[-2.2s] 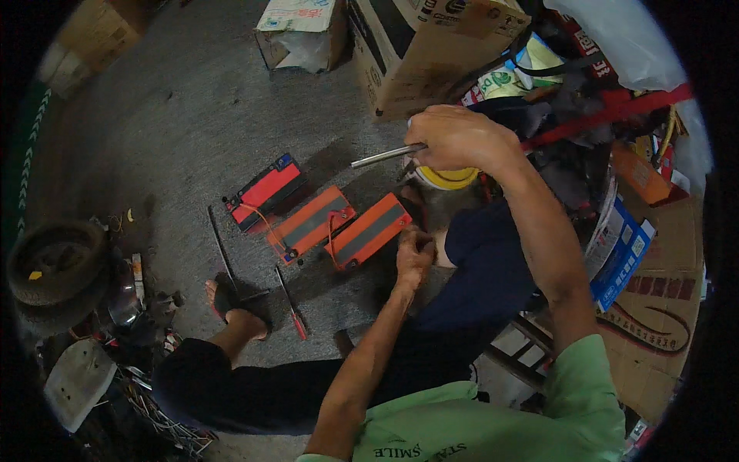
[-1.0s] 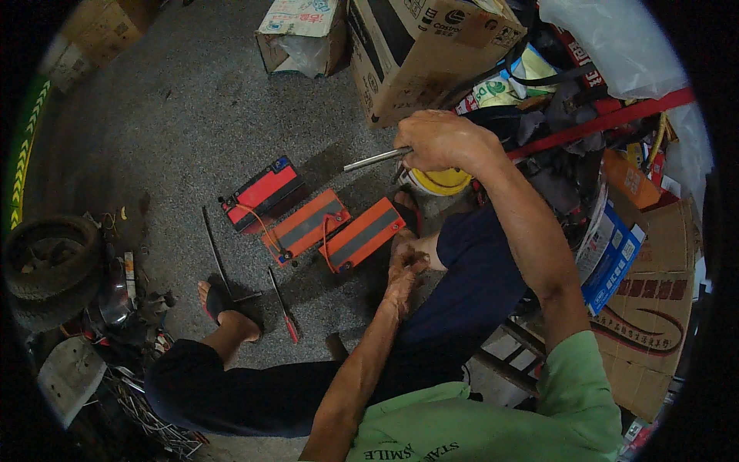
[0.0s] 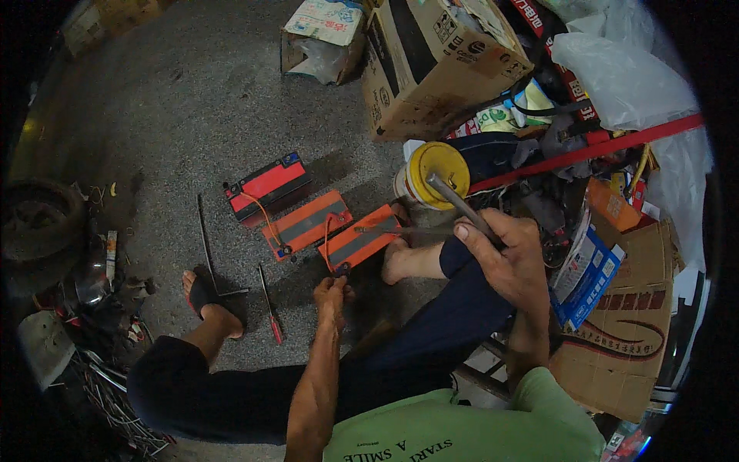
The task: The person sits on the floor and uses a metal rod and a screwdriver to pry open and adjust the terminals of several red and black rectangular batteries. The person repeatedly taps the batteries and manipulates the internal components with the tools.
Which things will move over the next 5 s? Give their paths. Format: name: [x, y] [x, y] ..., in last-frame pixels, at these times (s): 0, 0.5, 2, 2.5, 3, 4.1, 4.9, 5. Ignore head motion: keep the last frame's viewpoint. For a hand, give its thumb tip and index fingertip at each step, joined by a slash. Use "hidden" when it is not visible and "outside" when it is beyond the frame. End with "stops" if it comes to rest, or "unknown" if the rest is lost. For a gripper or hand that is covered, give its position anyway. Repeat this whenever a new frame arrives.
metal T-handle socket wrench: [457, 225] [438, 213] [360, 196] [385, 178] [423, 188] [408, 210] [363, 204] [362, 201]
left hand: [343, 276]/[343, 278] [343, 275]/[344, 280] [347, 264]/[349, 280] [298, 209]/[303, 211] [361, 242]/[341, 209] [410, 236]/[369, 200] [366, 217]/[372, 208] [362, 214]/[367, 205]
right hand: [462, 229]/[467, 230] [437, 215]/[446, 222] [376, 200]/[385, 191] [390, 188]/[399, 177] [419, 198]/[436, 188] [420, 217]/[430, 203] [376, 196]/[387, 182] [374, 190]/[387, 174]

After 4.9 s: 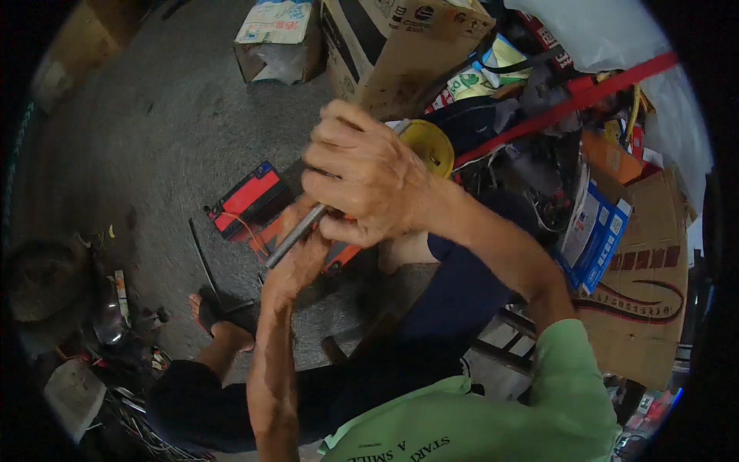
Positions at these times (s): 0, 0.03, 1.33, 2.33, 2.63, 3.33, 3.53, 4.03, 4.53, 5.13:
metal T-handle socket wrench: [320, 208] [318, 205] [293, 173] [301, 222] [302, 184] [293, 192] [301, 194] [257, 194] [271, 193] [281, 214]
left hand: [332, 218]/[337, 208] [328, 216]/[333, 205] [317, 205]/[319, 193] [328, 202]/[326, 191] [321, 205]/[322, 187] [330, 197]/[332, 188] [311, 200]/[317, 187] [293, 196]/[286, 190] [305, 209]/[310, 196] [329, 206]/[322, 203]
right hand: [324, 200]/[329, 184] [319, 195]/[325, 178] [308, 191]/[277, 191] [393, 177]/[402, 173] [331, 225]/[332, 216] [318, 222]/[322, 211] stops

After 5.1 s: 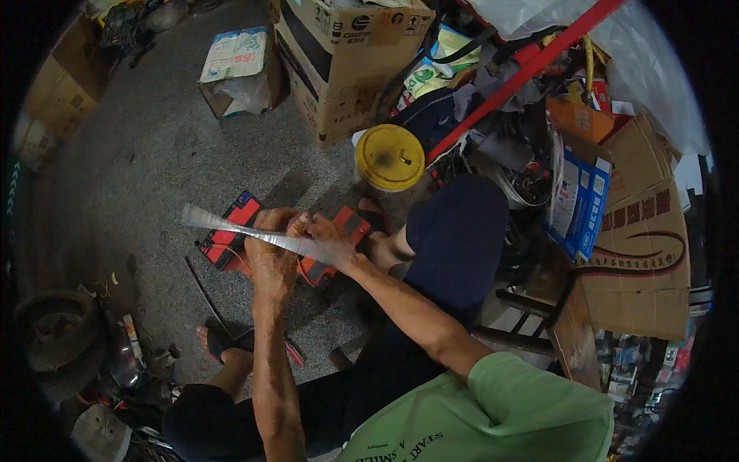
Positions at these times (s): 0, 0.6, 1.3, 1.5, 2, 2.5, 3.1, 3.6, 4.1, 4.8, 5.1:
metal T-handle socket wrench: [267, 236] [229, 216] [211, 238] [233, 240] [250, 255] [266, 251] [250, 250] [414, 259] [413, 271] [414, 276] [412, 278]
left hand: [305, 220]/[299, 218] [267, 223]/[270, 215] [250, 234]/[249, 227] [268, 242]/[270, 234] [284, 248]/[286, 237] [285, 254]/[292, 236] [279, 247]/[284, 233] [391, 279]/[395, 255] [404, 286]/[402, 274] [405, 294]/[401, 283] [401, 290]/[396, 278]
right hand: [304, 241]/[305, 230] [308, 237]/[306, 230] [307, 234]/[302, 230] [308, 232]/[304, 229] [302, 235]/[298, 232] [297, 239]/[294, 233] [292, 246]/[289, 233] [444, 261]/[429, 245] [416, 275]/[414, 269] [414, 288]/[413, 283] [413, 291]/[414, 283]

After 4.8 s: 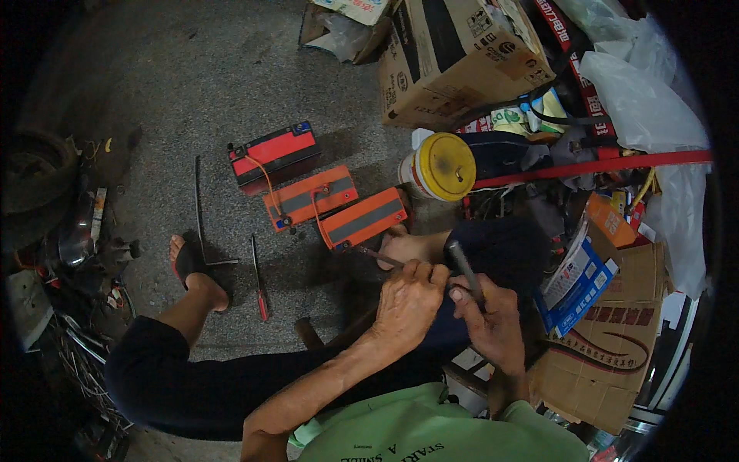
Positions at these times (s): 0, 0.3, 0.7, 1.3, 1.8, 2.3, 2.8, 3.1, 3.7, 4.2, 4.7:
metal T-handle socket wrench: [453, 281] [455, 282] [447, 279] [438, 278] [407, 272] [432, 298] [436, 291] [434, 274] [419, 288] [401, 275] [357, 253]
left hand: [430, 294]/[434, 282] [432, 289]/[437, 276] [425, 291]/[429, 276] [416, 292]/[417, 275] [337, 265]/[334, 247] [432, 273]/[434, 245] [424, 273]/[430, 264] [424, 276]/[432, 254] [425, 272]/[431, 241] [377, 287]/[402, 257] [380, 253]/[374, 233]
right hand: [456, 291]/[453, 287] [459, 293]/[457, 286] [450, 291]/[449, 281] [440, 297]/[443, 282] [407, 279]/[418, 269] [403, 313]/[424, 302] [443, 323]/[458, 271] [459, 294]/[445, 282] [454, 306]/[483, 238] [476, 252]/[493, 223] [329, 258]/[338, 238]

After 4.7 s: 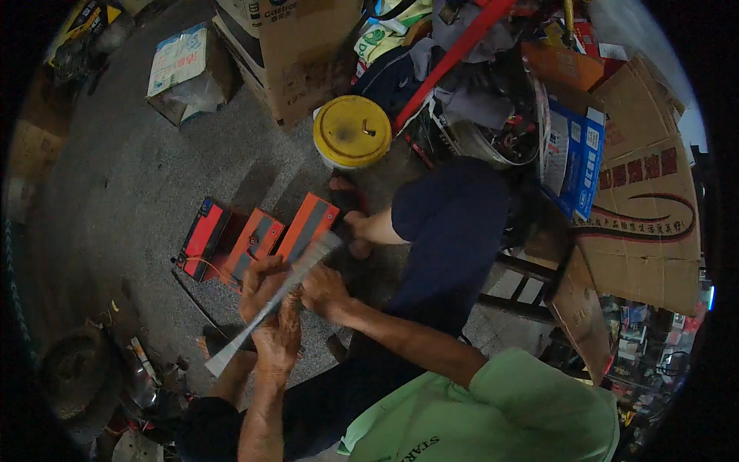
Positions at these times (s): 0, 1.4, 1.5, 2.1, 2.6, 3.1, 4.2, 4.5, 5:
metal T-handle socket wrench: [277, 298] [303, 312] [291, 309] [299, 313] [229, 345] [203, 348] [208, 345] [212, 343] [215, 337]
left hand: [297, 285]/[286, 269] [300, 298]/[293, 286] [301, 290]/[286, 278] [295, 304]/[289, 281] [245, 298]/[253, 300] [212, 307]/[225, 315] [212, 305]/[229, 322] [217, 303]/[234, 328] [222, 302]/[238, 325]
right hand: [300, 287]/[296, 266] [303, 279]/[300, 267] [303, 279]/[302, 268] [304, 280]/[302, 269] [304, 279]/[300, 269] [304, 277]/[302, 271] [283, 226]/[284, 221] [278, 227]/[278, 221] [278, 229]/[279, 227]

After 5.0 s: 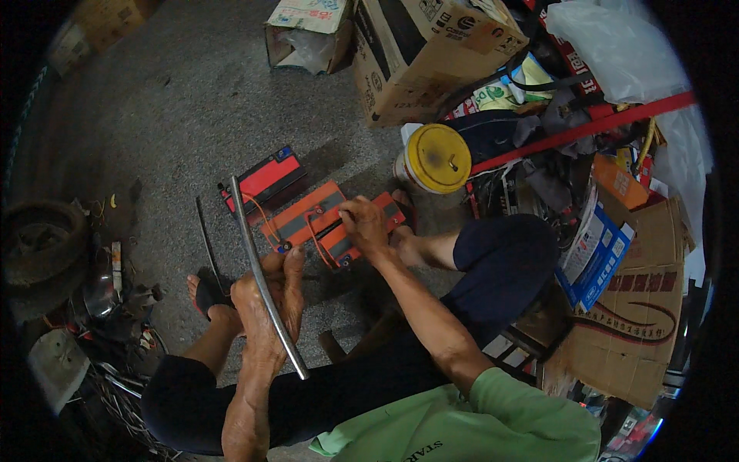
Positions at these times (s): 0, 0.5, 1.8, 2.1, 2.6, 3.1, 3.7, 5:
metal T-handle socket wrench: [263, 284] [270, 284] [364, 276] [426, 257] [439, 205] [434, 195] [433, 194] [389, 193]
left hand: [295, 251]/[293, 282] [299, 253]/[297, 275] [341, 276]/[333, 272] [399, 271]/[399, 243] [424, 253]/[406, 194] [420, 249]/[398, 190] [410, 241]/[385, 186] [404, 202]/[398, 192]
right hand: [341, 210]/[342, 209] [338, 209]/[340, 207] [391, 181]/[387, 214] [434, 273]/[438, 258] [456, 207]/[453, 199] [443, 199]/[442, 191] [443, 206]/[424, 187] [448, 182]/[406, 160]

